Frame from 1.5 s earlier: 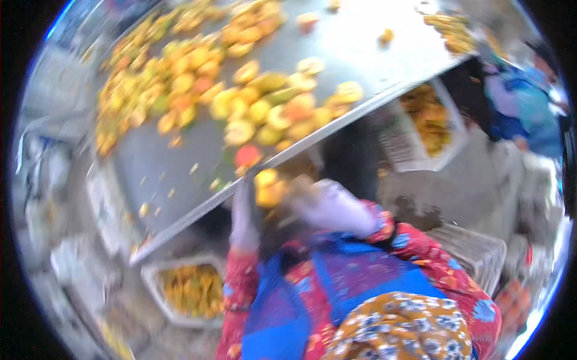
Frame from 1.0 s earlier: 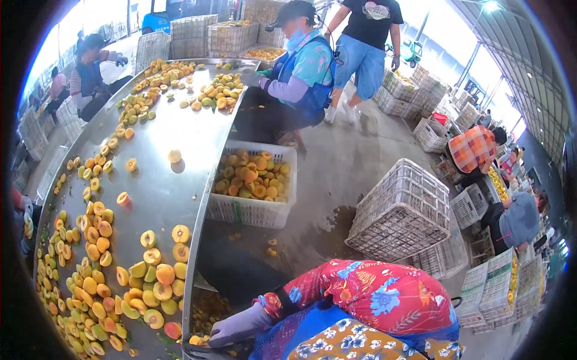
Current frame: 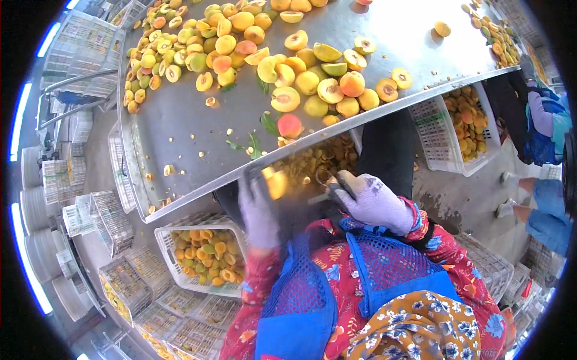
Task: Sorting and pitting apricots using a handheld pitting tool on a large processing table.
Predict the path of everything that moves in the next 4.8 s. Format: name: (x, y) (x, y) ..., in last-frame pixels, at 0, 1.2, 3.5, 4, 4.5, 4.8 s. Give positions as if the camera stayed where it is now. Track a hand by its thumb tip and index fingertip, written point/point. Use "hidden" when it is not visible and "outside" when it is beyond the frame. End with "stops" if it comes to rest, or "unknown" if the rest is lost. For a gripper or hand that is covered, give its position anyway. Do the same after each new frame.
handheld pitting tool: (330, 182) (321, 178) (334, 169) (331, 150) (330, 149) (310, 163)
red-blushed apricot half: (289, 126) (309, 169) (250, 197) hidden hidden hidden
yellow apricot half: (285, 99) (285, 99) (285, 99) (285, 99) (282, 121) (293, 159)
left hand: (264, 186)/(251, 169) (315, 180)/(300, 151) (241, 195)/(236, 189) (262, 166)/(239, 132) (283, 122)/(270, 110) (300, 172)/(282, 142)
right hand: (335, 190)/(342, 184) (326, 191)/(331, 185) (344, 159)/(340, 186) (331, 159)/(328, 161) (332, 163)/(332, 164) (316, 179)/(319, 163)

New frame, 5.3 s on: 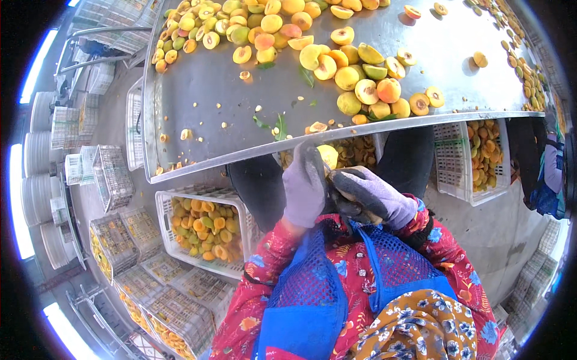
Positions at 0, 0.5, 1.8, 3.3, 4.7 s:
handheld pitting tool: (335, 178) (347, 180) (353, 153) (334, 163) (344, 176)
yellow apricot half: (311, 57) (311, 57) (311, 57) (322, 150) (335, 153)
left hand: (314, 157)/(308, 142) (328, 157)/(325, 141) (216, 248)/(214, 248) (327, 156)/(316, 130) (324, 153)/(315, 133)
right hand: (335, 184)/(339, 191) (358, 167)/(350, 188) (355, 164)/(350, 163) (334, 178)/(347, 172) (348, 162)/(345, 184)

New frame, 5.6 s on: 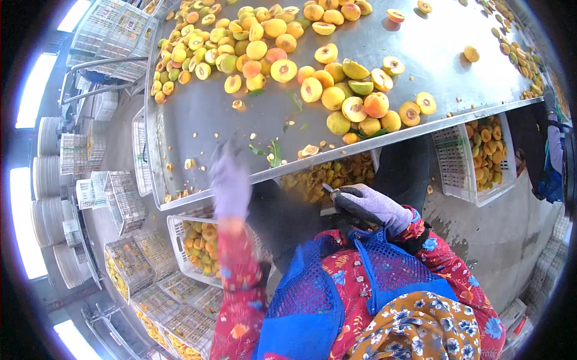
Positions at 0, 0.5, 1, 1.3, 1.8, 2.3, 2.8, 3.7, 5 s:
handheld pitting tool: (333, 192) (349, 168) (330, 181) (329, 189) (346, 193) (331, 194) hidden hidden (334, 196)
yellow apricot half: (311, 89) (300, 121) (318, 172) (321, 175) (337, 175) hidden hidden hidden hidden
yellow apricot half: (283, 70) (283, 70) (283, 70) (283, 70) (283, 70) (283, 70) hidden hidden (324, 187)
left hand: (243, 154)/(230, 143) (312, 126)/(300, 110) (325, 178)/(315, 155) (315, 175)/(310, 157) (331, 168)/(337, 158) (225, 204)/(217, 200) (266, 71)/(260, 67) (367, 103)/(366, 85) (313, 184)/(308, 164)
right hand: (337, 198)/(342, 213) (352, 183)/(353, 183) (331, 195)/(342, 188) (329, 213)/(333, 199) (351, 181)/(353, 204) (333, 194)/(335, 210) (324, 179)/(323, 180) (343, 175)/(337, 166) (334, 210)/(347, 203)

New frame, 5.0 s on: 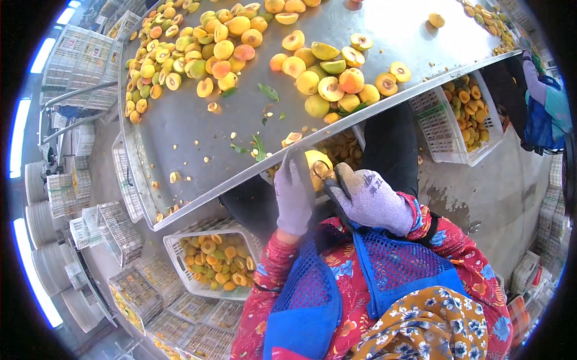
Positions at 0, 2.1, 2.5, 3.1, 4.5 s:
handheld pitting tool: (328, 175) (331, 177) (316, 175) (343, 145) (332, 173)
yellow apricot half: (307, 83) (307, 83) (307, 83) (301, 94) (312, 166)
left hand: (304, 168)/(296, 149) (309, 164)/(306, 153) (218, 224)/(206, 215) (292, 90)/(294, 88) (318, 169)/(318, 148)
right hand: (331, 189)/(343, 181) (330, 167)/(335, 190) (323, 181)/(327, 197) (347, 158)/(346, 167) (335, 185)/(346, 173)

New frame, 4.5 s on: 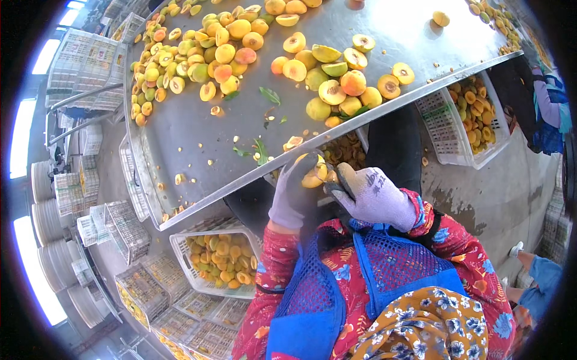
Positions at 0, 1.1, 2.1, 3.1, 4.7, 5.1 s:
handheld pitting tool: (332, 177) (329, 184) (332, 173) (333, 147) (332, 163) (349, 158)
yellow apricot half: (312, 170) (319, 174) (280, 179) hidden hidden hidden
greenish-yellow apricot half: (318, 108) (318, 108) (318, 108) (290, 133) hidden hidden
left hand: (319, 173)/(318, 152) (305, 169)/(306, 160) (282, 178)/(270, 171) (284, 131)/(289, 122) (212, 206)/(198, 199) (285, 92)/(275, 78)
right hand: (335, 190)/(346, 177) (338, 205)/(333, 194) (333, 162)/(335, 186) (345, 169)/(342, 162) (337, 166)/(345, 182) (353, 167)/(348, 168)

